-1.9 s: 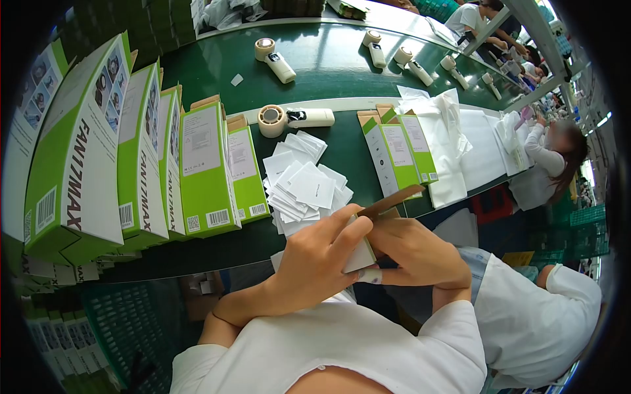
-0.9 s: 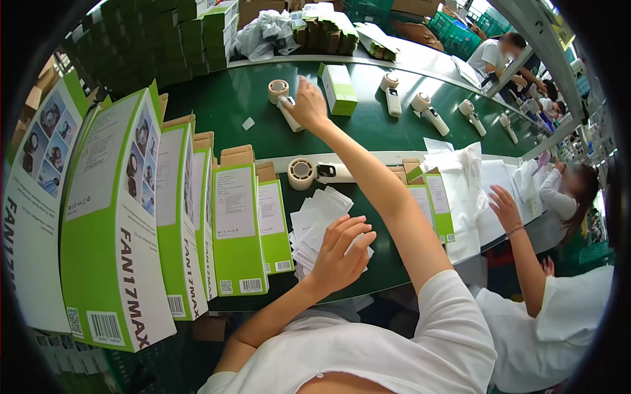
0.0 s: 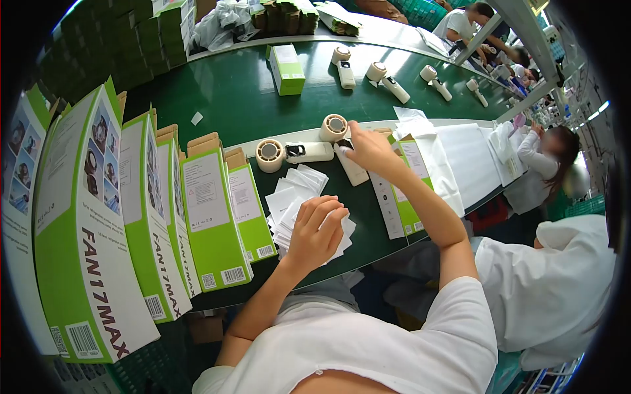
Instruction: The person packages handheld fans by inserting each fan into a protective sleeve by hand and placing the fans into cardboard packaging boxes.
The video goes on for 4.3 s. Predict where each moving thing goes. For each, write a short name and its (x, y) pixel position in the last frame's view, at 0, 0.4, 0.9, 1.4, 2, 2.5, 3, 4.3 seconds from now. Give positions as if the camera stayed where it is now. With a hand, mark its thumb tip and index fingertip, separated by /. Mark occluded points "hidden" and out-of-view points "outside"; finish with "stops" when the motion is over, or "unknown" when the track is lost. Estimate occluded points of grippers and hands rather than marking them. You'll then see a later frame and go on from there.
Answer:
cream handheld fan: (343, 67) (338, 65) (377, 88) (381, 118) (376, 130) stops
cream handheld fan: (387, 83) (387, 83) (387, 83) (387, 83) (387, 83) (417, 93) (468, 136) (483, 148)
left hand: (340, 222)/(348, 213) (344, 225)/(354, 217) (342, 225)/(350, 215) (342, 225)/(350, 216) (341, 225)/(349, 216) (342, 228)/(349, 220) (342, 228)/(349, 219) (402, 206)/(393, 183)
right hand: (351, 151)/(355, 131) (333, 80)/(350, 72) (385, 108)/(385, 96) (400, 133)/(388, 115) (374, 91)/(376, 83) (422, 111)/(425, 106) (466, 151)/(474, 150) (461, 164)/(465, 141)

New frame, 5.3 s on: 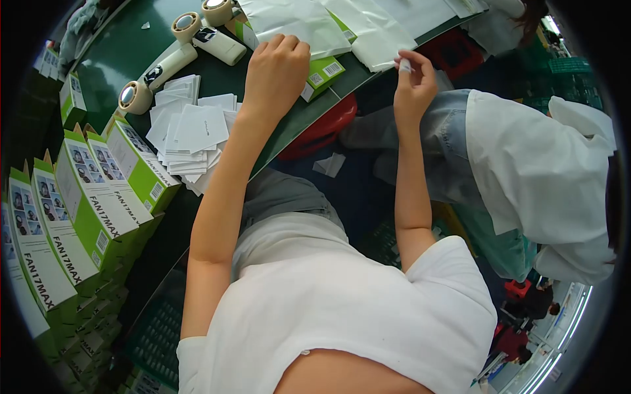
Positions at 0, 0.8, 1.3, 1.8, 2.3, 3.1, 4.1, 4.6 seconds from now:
white protective sleeve: (294, 25) (232, 51) (232, 51) (232, 51) (232, 51) (232, 51) (282, 12) (291, 19)
left hand: (302, 59)/(303, 56) (267, 204)/(266, 195) (216, 217)/(225, 201) (272, 323)/(246, 294) (288, 335)/(281, 326) (254, 267)/(252, 255) (292, 46)/(294, 49) (278, 36)/(277, 39)
right hand: (401, 67)/(400, 55) (334, 186)/(335, 186) (323, 180)/(324, 181) (289, 182)/(290, 183) (271, 226)/(270, 226) (343, 143)/(339, 133) (309, 45)/(308, 42) (334, 65)/(341, 65)

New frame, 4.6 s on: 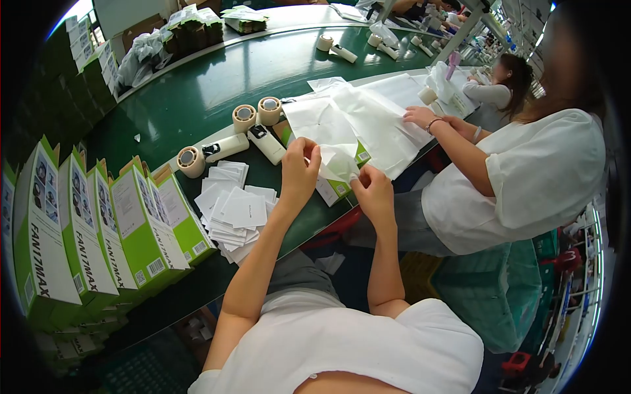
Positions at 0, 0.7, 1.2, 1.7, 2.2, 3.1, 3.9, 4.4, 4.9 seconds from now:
cream handheld fan: (258, 132) (256, 132) (348, 123) (355, 189) hidden hidden hidden hidden hidden
white protective sleeve: (323, 133) (322, 131) (324, 140) (321, 132) (313, 148) (401, 94) stops
white protective sleeve: hidden hidden hidden hidden hidden hidden (376, 130) (333, 150) (289, 153)
left hand: (322, 154)/(320, 156) (329, 170)/(326, 167) (334, 164)/(332, 162) (332, 154)/(332, 154) (372, 206)/(374, 205) (375, 220)/(376, 217) (345, 174)/(348, 170) (309, 160)/(308, 154) (279, 156)/(273, 149)
right hand: (355, 182)/(361, 182) (265, 155)/(277, 148) (365, 176)/(363, 149) (363, 221)/(369, 198) (359, 195)/(356, 174) (420, 106)/(420, 104) (387, 118)/(385, 127) (337, 135)/(340, 153) (300, 163)/(302, 148)

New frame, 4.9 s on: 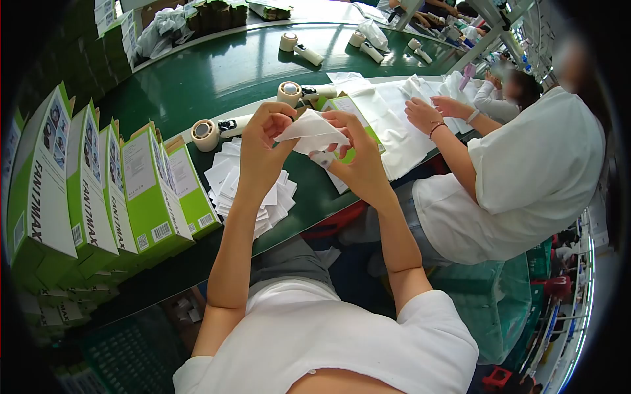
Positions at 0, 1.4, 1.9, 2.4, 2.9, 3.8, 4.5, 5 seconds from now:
cream handheld fan: (301, 49) (301, 49) (301, 49) (301, 49) (255, 55) (423, 125) (379, 146) hidden
white protective sleeve: (314, 132) (330, 119) (295, 97) (320, 100) (281, 85) (326, 131) (337, 109) (328, 116)
left hand: (304, 133)/(298, 126) (338, 142)/(337, 147) (316, 126)/(315, 128) (336, 118)/(330, 119) (308, 128)/(303, 120) (360, 131)/(356, 133) (363, 145)/(364, 139) (390, 190)/(393, 185)
right hand: (323, 143)/(326, 129) (367, 114)/(363, 108) (315, 91)/(310, 87) (360, 120)/(350, 116) (265, 66)/(274, 60) (419, 163)/(428, 140) (372, 169)/(377, 145) (345, 157)/(348, 138)

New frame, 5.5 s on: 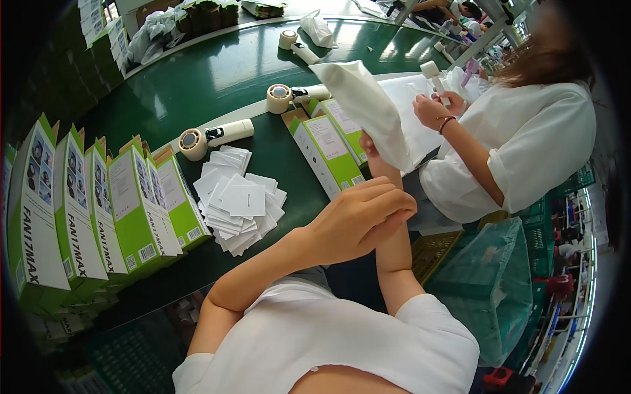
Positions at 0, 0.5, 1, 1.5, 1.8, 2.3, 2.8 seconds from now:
white protective sleeve: (365, 110) (402, 88) (391, 98) (391, 98) (391, 98) (391, 98) hidden
white protective sleeve: hidden (301, 158) (279, 162) (270, 176) (270, 177) (322, 136) (309, 126)
left hand: (405, 221)/(407, 212) (362, 294)/(373, 279) (344, 287)/(360, 275) (297, 336)/(323, 327) (272, 355)/(301, 348) (294, 146)/(300, 150) (325, 132)/(325, 132)
right hand: (379, 119)/(375, 116) (420, 104)/(420, 102) (402, 151)/(403, 142) (397, 146)/(398, 140) (388, 147)/(390, 146) (380, 134)/(382, 129) (364, 106)/(362, 100)

